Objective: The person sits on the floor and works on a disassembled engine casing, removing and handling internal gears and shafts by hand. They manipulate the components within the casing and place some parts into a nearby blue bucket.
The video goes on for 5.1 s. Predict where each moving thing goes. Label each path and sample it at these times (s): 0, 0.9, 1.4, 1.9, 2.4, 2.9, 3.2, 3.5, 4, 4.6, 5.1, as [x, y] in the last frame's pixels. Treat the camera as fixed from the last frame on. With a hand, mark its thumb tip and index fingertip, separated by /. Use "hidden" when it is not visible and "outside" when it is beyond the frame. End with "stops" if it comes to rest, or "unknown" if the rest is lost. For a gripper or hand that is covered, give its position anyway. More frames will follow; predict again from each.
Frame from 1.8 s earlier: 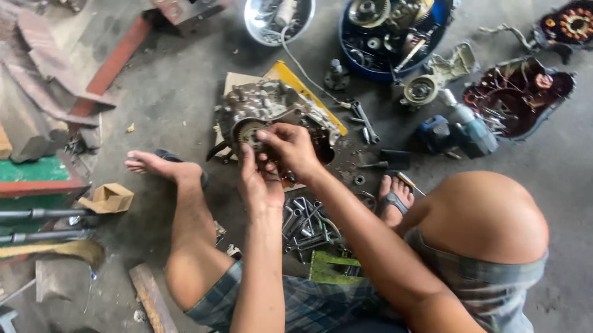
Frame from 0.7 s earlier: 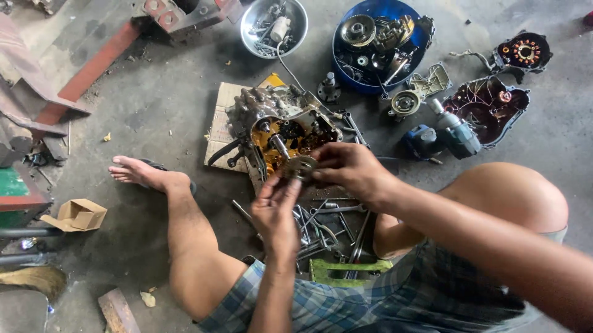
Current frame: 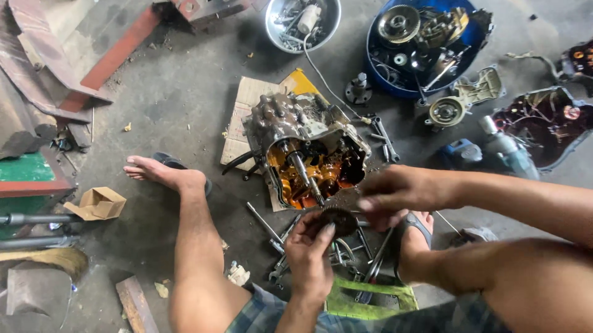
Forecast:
small toothed metal gear: [335, 222] [357, 230] [336, 211] [327, 206] [320, 208] [309, 210] [307, 212] [306, 213] [308, 211] [325, 204] [349, 196]
small metal bushing: hidden hidden hidden hidden hidden hidden hidden hidden [336, 153] [385, 159] [393, 178]
left hand: [331, 232]/[323, 217] [351, 234]/[343, 221] [335, 220]/[325, 209] [322, 215]/[312, 204] [314, 217]/[303, 205] [302, 220]/[294, 209] [302, 221]/[294, 210] [301, 223]/[292, 211] [304, 222]/[295, 210] [320, 213]/[311, 201] [342, 206]/[333, 192]
right hand: [363, 210]/[363, 213] [400, 137]/[399, 134] [399, 139]/[398, 134] [379, 189]/[372, 184] [335, 178]/[340, 175] [314, 142]/[304, 125] [308, 141]/[306, 126] [307, 144]/[303, 131] [341, 160]/[337, 141] [396, 156]/[388, 159] [399, 173]/[389, 176]

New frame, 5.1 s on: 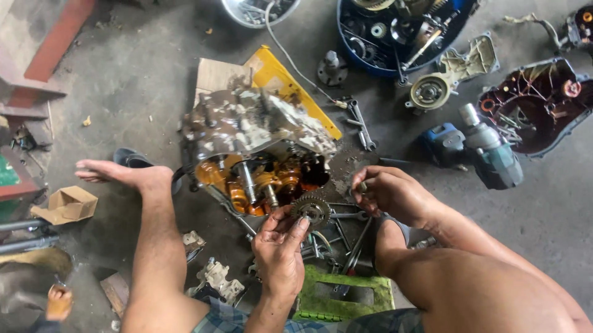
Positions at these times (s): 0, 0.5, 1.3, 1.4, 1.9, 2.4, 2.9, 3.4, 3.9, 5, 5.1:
small toothed metal gear: [311, 211] [332, 203] [335, 207] [341, 220] [345, 228] [329, 207] [326, 205] [327, 206] [332, 205] hidden hidden
left hand: [303, 224]/[295, 207] [323, 217]/[315, 204] [320, 225]/[314, 212] [322, 225]/[318, 216] [330, 247]/[329, 240] [323, 219]/[316, 206] [319, 217]/[311, 201] [320, 220]/[311, 202] [326, 219]/[318, 205] [344, 235]/[347, 230] [344, 236]/[348, 231]
right hand: [368, 182]/[357, 186] [347, 212]/[345, 207] [351, 215]/[352, 206] [355, 220]/[357, 213] [371, 230]/[353, 222] [349, 211]/[347, 210] [345, 211]/[343, 210] [345, 210]/[342, 209] [343, 209]/[344, 210] [375, 52]/[380, 50] [371, 50]/[376, 47]

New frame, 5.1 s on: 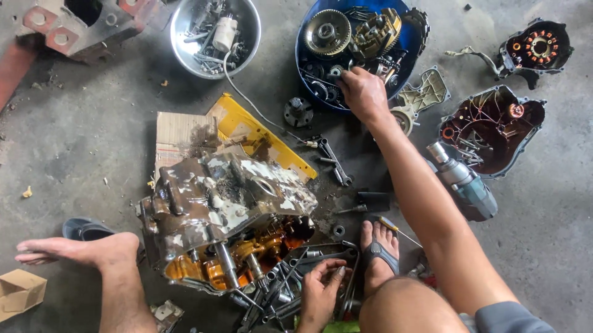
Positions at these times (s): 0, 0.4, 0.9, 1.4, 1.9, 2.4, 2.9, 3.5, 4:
left hand: [343, 270]/[346, 264] [340, 268]/[342, 263] [340, 268]/[343, 263] [340, 268]/[342, 262] [342, 265]/[344, 261] [344, 264]/[346, 259] [345, 264]/[347, 260] [353, 255]/[355, 251] [359, 255]/[358, 248]
right hand: [340, 84]/[344, 80] [332, 74]/[329, 70] [333, 78]/[328, 72] [337, 78]/[336, 77] [341, 74]/[342, 73] [361, 56]/[350, 68] [355, 80]/[355, 75] [345, 68]/[345, 61] [344, 67]/[345, 53]

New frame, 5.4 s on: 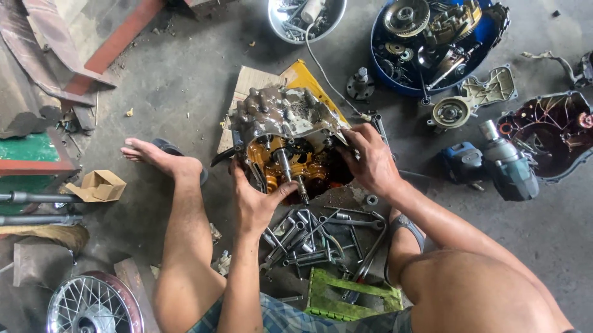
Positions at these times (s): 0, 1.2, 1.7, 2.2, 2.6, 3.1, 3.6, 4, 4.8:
left hand: [296, 183]/[249, 149] [296, 183]/[249, 149] [292, 182]/[230, 147] [291, 187]/[237, 152] [291, 185]/[234, 153] [293, 186]/[237, 152] [294, 183]/[235, 154] [289, 171]/[229, 148] [316, 196]/[261, 190]
right hand: [343, 152]/[344, 129] [341, 149]/[342, 127] [337, 141]/[342, 133] [338, 145]/[345, 142] [341, 145]/[346, 141] [345, 146]/[350, 142] [343, 139]/[348, 137] [332, 127]/[342, 124] [326, 133]/[341, 117]

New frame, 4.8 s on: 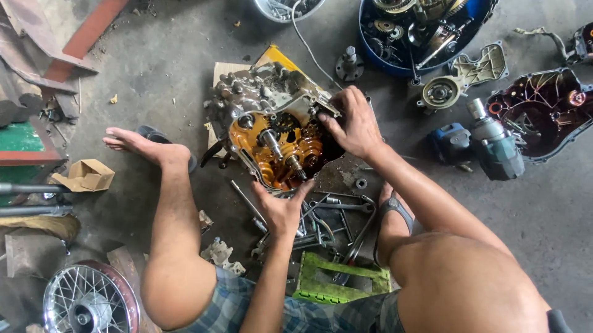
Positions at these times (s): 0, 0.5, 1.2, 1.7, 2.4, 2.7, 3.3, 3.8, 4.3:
oily metal engine casing: [273, 128] [273, 128] [276, 126] [277, 127] [284, 121] [303, 115] [292, 118] [297, 117] [281, 122]
left hand: [310, 182]/[254, 176] [305, 184]/[253, 181] [308, 179]/[255, 179] [291, 177]/[231, 167] [265, 158]/[237, 144] [244, 158]/[264, 163] [242, 130]/[254, 144] [243, 167]/[243, 153] [294, 161]/[244, 144]
right hand: [321, 116]/[337, 100] [327, 113]/[339, 103] [326, 106]/[337, 97] [322, 106]/[327, 92] [336, 103]/[339, 88] [338, 109]/[343, 87] [340, 104]/[343, 81] [335, 101]/[340, 77] [334, 103]/[342, 91]

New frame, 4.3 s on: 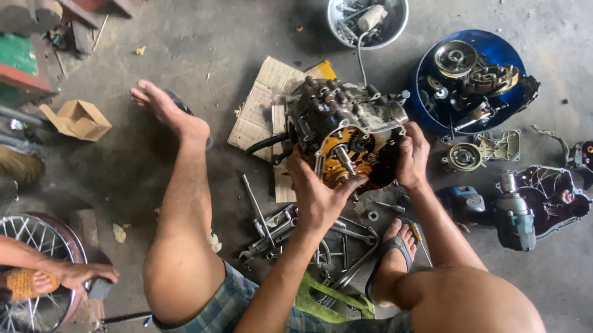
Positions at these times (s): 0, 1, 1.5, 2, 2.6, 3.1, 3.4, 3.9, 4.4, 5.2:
oily metal engine casing: [345, 134] [347, 135] [356, 130] [345, 134] [352, 133] [352, 132] [355, 130] [361, 138] [351, 137] [378, 133]
left hand: [363, 178]/[300, 141] [333, 167]/[305, 134] [287, 169]/[298, 175] [366, 207]/[313, 180] [367, 207]/[313, 184] [367, 209]/[311, 185] [360, 208]/[319, 183] [311, 187]/[320, 175] [316, 186]/[321, 174] [340, 179]/[322, 172]
right hand: [404, 138]/[398, 128] [410, 133]/[402, 116] [408, 141]/[402, 123] [397, 149]/[399, 124] [416, 137]/[409, 130] [421, 136]/[429, 120] [409, 139]/[432, 117] [418, 167]/[427, 144] [401, 161]/[404, 119] [428, 140]/[445, 115]

